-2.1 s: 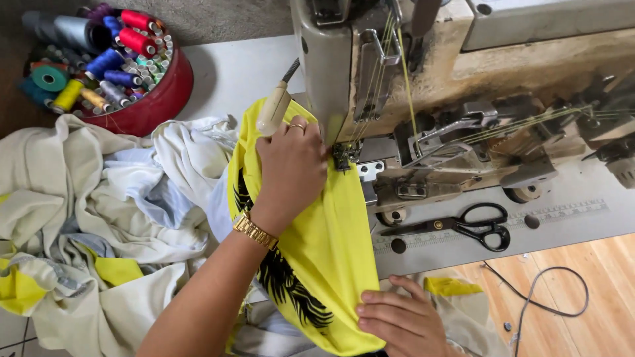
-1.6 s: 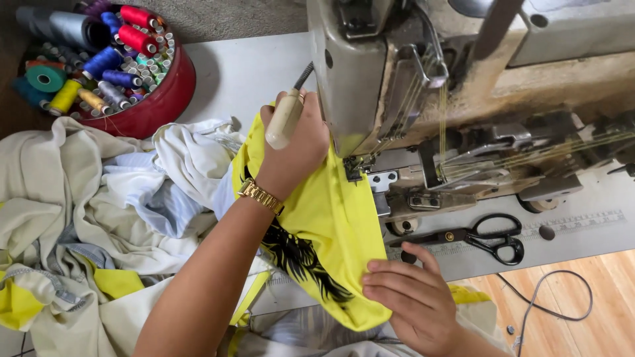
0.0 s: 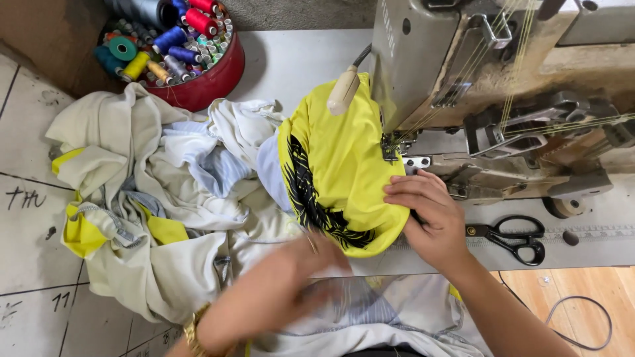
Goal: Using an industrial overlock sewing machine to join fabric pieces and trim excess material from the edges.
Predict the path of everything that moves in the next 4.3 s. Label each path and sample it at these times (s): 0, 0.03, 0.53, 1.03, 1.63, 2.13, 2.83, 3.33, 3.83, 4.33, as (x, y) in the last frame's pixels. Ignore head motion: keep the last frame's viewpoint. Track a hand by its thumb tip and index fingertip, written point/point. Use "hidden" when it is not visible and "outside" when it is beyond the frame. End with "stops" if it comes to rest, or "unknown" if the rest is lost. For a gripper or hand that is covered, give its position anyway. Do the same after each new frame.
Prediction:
yellow and white shirt with black leaf print: (332, 178) (333, 181) (293, 211) (290, 236) (354, 228) (351, 210) (346, 186) (341, 188) (352, 205) (364, 212)
left hand: (345, 290)/(355, 275) (327, 266)/(341, 252) (151, 325)/(150, 288) unknown
right hand: (395, 202)/(386, 204) (397, 204)/(386, 205) (395, 209)/(390, 202) (387, 304)/(364, 305) (395, 320)/(392, 320) (417, 276)/(392, 270) (417, 198)/(388, 196) (417, 204)/(390, 204) (390, 294)/(388, 285) (441, 352)/(428, 328)

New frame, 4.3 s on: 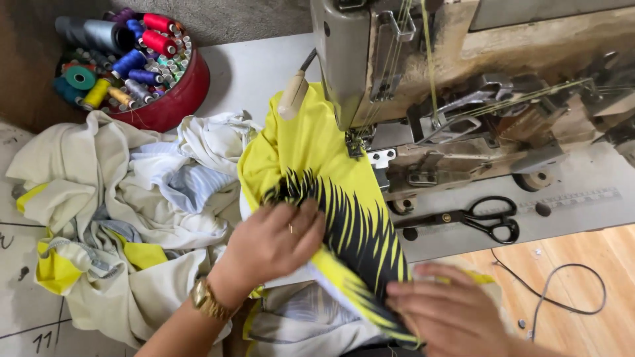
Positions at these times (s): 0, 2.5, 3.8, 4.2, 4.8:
yellow and white shirt with black leaf print: (322, 203) (291, 179) (309, 181) stops
black tailor's scissors: (458, 217) (458, 217) (465, 208) (441, 203) (449, 220)
right hand: (408, 327)/(395, 306) (363, 215)/(350, 216) (414, 212)/(410, 208) (385, 211)/(388, 202) (393, 246)/(404, 237)

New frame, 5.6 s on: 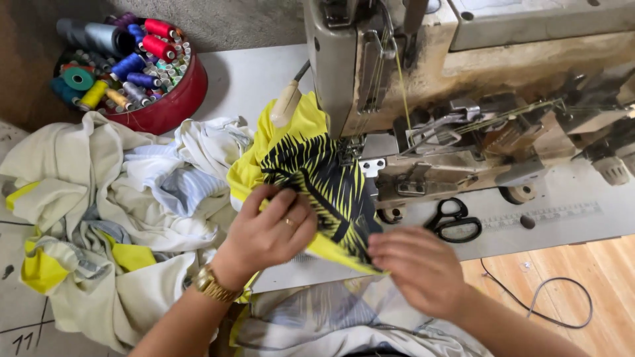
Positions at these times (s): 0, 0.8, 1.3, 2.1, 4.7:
yellow and white shirt with black leaf print: (313, 178) (294, 143) (291, 150) (281, 143) (242, 179)
left hand: (312, 204)/(308, 212) (326, 188)/(339, 180) (330, 191)/(340, 187) (321, 174)/(329, 172) (293, 128)/(299, 139)
right hand: (391, 272)/(374, 263) (363, 213)/(355, 209) (359, 200)/(353, 198) (350, 184)/(346, 184) (622, 167)/outside

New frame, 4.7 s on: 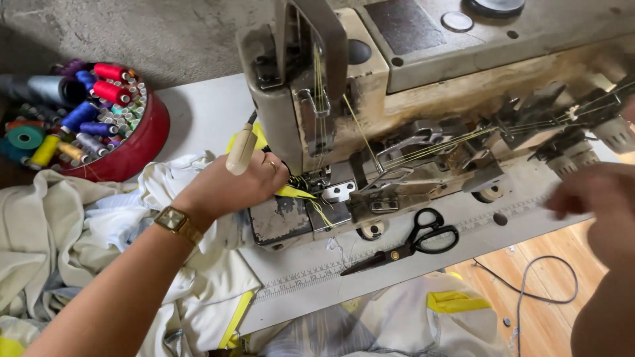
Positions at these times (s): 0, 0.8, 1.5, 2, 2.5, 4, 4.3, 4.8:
yellow and white shirt with black leaf print: (213, 223) (216, 195) (179, 188) (225, 257) (228, 272) (243, 277) (241, 273) (247, 272)
black tailor's scissors: (405, 251) (405, 251) (405, 251) (406, 253) (354, 303) (362, 350) (366, 303) (354, 299)
left hand: (259, 163)/(267, 174) (217, 141)/(226, 138) (128, 162)/(130, 170) (212, 288)/(221, 266) (249, 330)/(254, 291) (253, 333)/(268, 305) (239, 326)/(261, 291) (254, 320)/(271, 292)
right hand: (571, 175)/(602, 105) (490, 184)/(490, 150) (512, 206)/(555, 163) (372, 276)/(371, 258) (341, 299)/(341, 294) (346, 349)/(338, 340) (361, 291)/(350, 285) (330, 305)/(333, 295)

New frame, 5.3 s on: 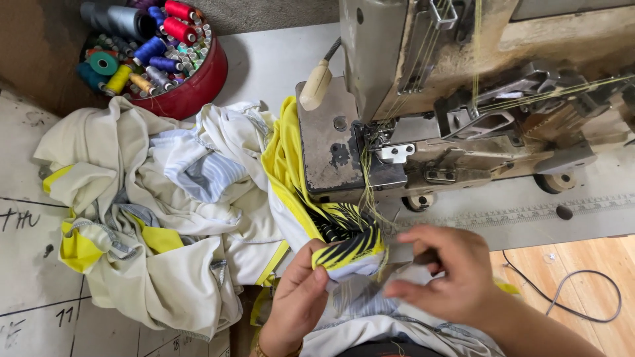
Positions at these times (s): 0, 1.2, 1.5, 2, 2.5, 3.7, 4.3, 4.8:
yellow and white shirt with black leaf print: (308, 213) (316, 220) (313, 220) (312, 220) (342, 260) (291, 250) (290, 261) (251, 312)
black tailor's scissors: (437, 264) (431, 255) (440, 252) (435, 251) (473, 253) (479, 223) stops
left hand: (323, 270)/(337, 252) (323, 271)/(339, 256) (319, 271)/(333, 254) (309, 269)/(326, 257) (394, 335)/(391, 345) (270, 312)/(272, 311) (282, 280)/(276, 277) (190, 320)/(200, 319)
right hand: (388, 282)/(400, 238) (394, 262)/(390, 255) (403, 256)/(401, 248) (393, 270)/(385, 223) (446, 229)/(439, 228) (425, 237)/(437, 221) (350, 260)/(348, 247) (308, 297)/(306, 296)

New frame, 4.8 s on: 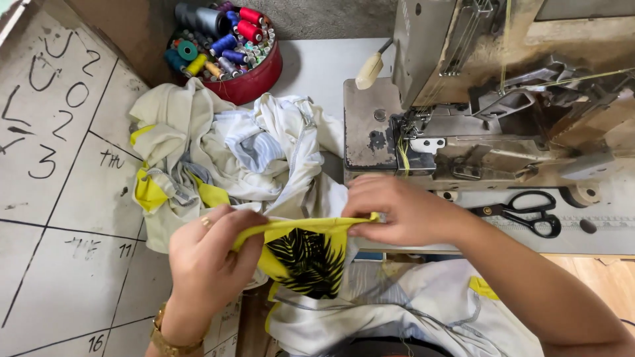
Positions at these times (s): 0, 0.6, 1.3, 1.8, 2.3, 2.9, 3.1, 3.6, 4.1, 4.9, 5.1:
yellow and white shirt with black leaf print: (303, 233) (310, 217) (325, 241) (326, 216) (286, 228) (330, 146) (317, 164) (304, 165) stops
left hand: (259, 226)/(267, 227) (200, 270)/(195, 284) (315, 186)/(308, 169) (344, 302)/(336, 286) (234, 246)/(234, 236) (303, 69)/(283, 47) (396, 230)/(385, 220) (368, 240)/(370, 242) (373, 238)/(372, 237) (337, 224)/(339, 226) (351, 224)/(353, 223)
right hand: (347, 234)/(345, 233) (468, 200)/(463, 195) (345, 345)/(334, 342) (345, 266)/(341, 261) (452, 301)/(445, 289) (396, 214)/(393, 210) (397, 220)/(387, 212) (379, 237)/(371, 232) (377, 244)/(372, 229) (395, 221)/(397, 205) (373, 221)/(381, 208)

